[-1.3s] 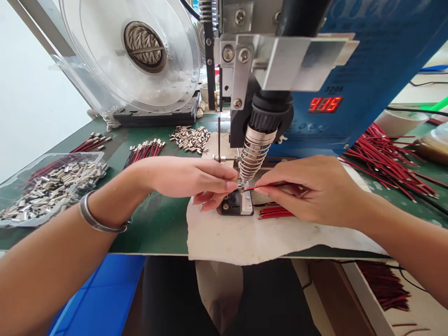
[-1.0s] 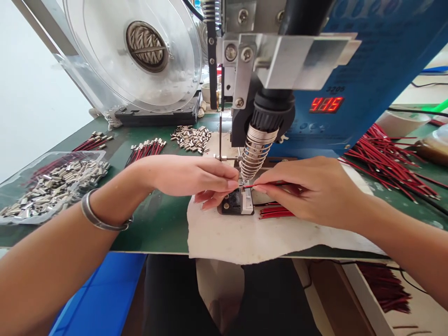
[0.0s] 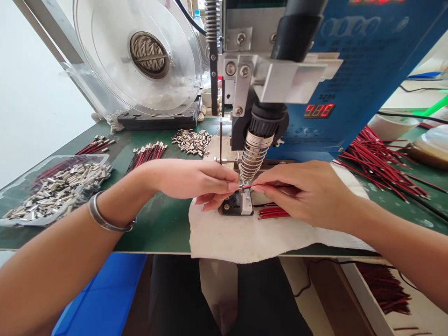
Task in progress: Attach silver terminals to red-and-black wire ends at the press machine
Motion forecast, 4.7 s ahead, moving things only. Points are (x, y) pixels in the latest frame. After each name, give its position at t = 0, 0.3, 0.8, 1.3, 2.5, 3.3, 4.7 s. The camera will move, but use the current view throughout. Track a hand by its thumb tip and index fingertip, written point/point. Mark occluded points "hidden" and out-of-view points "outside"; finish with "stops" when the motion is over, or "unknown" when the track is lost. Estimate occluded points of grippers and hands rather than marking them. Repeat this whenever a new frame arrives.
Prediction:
left hand: (243, 192)/(215, 198) (241, 191)/(216, 198) (240, 190)/(216, 198) (242, 188)/(214, 198) (241, 191)/(213, 200) (239, 196)/(217, 207) (226, 169)/(197, 166)

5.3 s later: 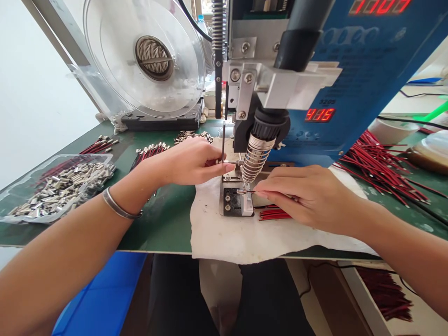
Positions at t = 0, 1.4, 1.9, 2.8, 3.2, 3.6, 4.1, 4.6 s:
left hand: (230, 167)/(204, 168) (230, 166)/(204, 166) (230, 167)/(205, 167) (230, 167)/(204, 168) (230, 166)/(202, 167) (231, 166)/(201, 166) (235, 184)/(201, 171) (232, 198)/(203, 173)

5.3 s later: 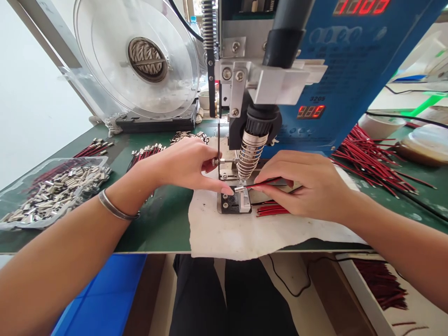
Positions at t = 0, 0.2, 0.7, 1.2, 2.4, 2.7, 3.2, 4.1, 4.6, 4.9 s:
red-and-black wire: (272, 181) (273, 183) (320, 210) (265, 307) hidden hidden hidden hidden hidden hidden
left hand: (231, 196)/(200, 172) (229, 193)/(201, 173) (241, 220)/(234, 214) (282, 277)/(268, 285) (125, 160)/(97, 180) (84, 193)/(58, 196) (66, 191)/(60, 193) (137, 160)/(133, 150) (162, 178)/(146, 163) (162, 178)/(145, 162)
right hand: (253, 182)/(256, 190) (254, 184)/(257, 192) (289, 208)/(300, 226) (348, 320)/(294, 254) (268, 185)/(269, 193) (267, 186)/(265, 195) (264, 185)/(265, 193) (269, 182)/(273, 194) stops

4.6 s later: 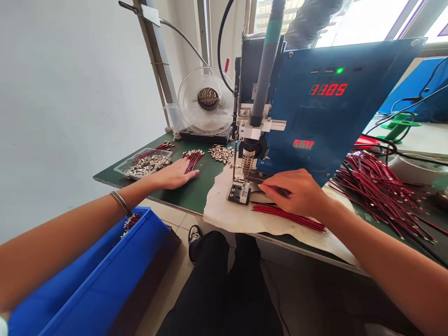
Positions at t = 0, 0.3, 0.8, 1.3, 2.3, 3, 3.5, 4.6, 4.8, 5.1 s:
red-and-black wire: (281, 191) (281, 192) (281, 192) (281, 193) (281, 196) (281, 202) (281, 199) (271, 185) (269, 186) (268, 188)
small silver terminal: hidden hidden hidden hidden hidden hidden hidden (221, 170) (223, 177) (224, 178)
left hand: (197, 170)/(190, 160) (197, 171)/(189, 159) (190, 170)/(192, 162) (187, 172)/(190, 166) (150, 165)/(147, 168) (181, 152)/(176, 149) (212, 120)/(211, 116) (216, 176)/(216, 179) (220, 185)/(220, 186) (224, 190)/(221, 185)
right hand: (261, 183)/(264, 194) (261, 184)/(263, 194) (260, 185)/(261, 195) (261, 185)/(261, 195) (265, 198)/(268, 204) (277, 205)/(275, 209) (269, 197)/(273, 201) (258, 181)/(254, 189) (258, 182)/(255, 191) (257, 184)/(254, 193)

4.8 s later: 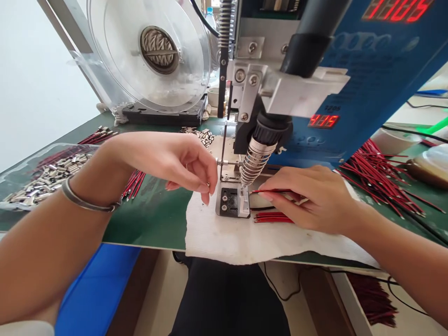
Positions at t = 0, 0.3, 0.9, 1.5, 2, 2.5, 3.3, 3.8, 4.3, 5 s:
red-and-black wire: (281, 191) (279, 194) (280, 195) (279, 199) (278, 199) (279, 200) (278, 193) stops
small silver terminal: (209, 188) (211, 188) (214, 201) (214, 201) (224, 194) (223, 193) (224, 193) (231, 190) stops
left hand: (206, 202)/(206, 203) (215, 207)/(207, 200) (220, 214)/(208, 207) (215, 212)/(210, 207) (220, 197)/(218, 201) (218, 197)/(217, 201) (212, 202)/(222, 202) (230, 205)/(230, 203) (236, 205)/(215, 210) (229, 199)/(221, 209)
right hand: (265, 187)/(257, 198) (263, 190)/(257, 200) (263, 191)/(255, 198) (262, 195)/(258, 205) (262, 195)/(261, 204) (262, 196)/(262, 206) (262, 188)/(255, 196) stops

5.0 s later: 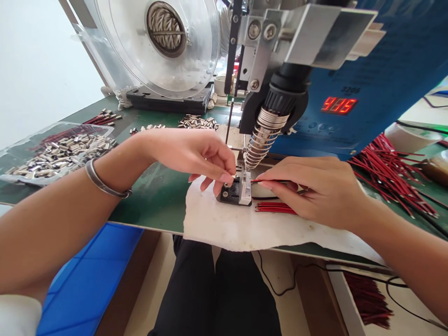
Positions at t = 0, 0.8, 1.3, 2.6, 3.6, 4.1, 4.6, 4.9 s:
left hand: (230, 184)/(222, 193) (233, 179)/(216, 190) (235, 179)/(213, 189) (237, 182)/(216, 185) (236, 182)/(217, 186) stops

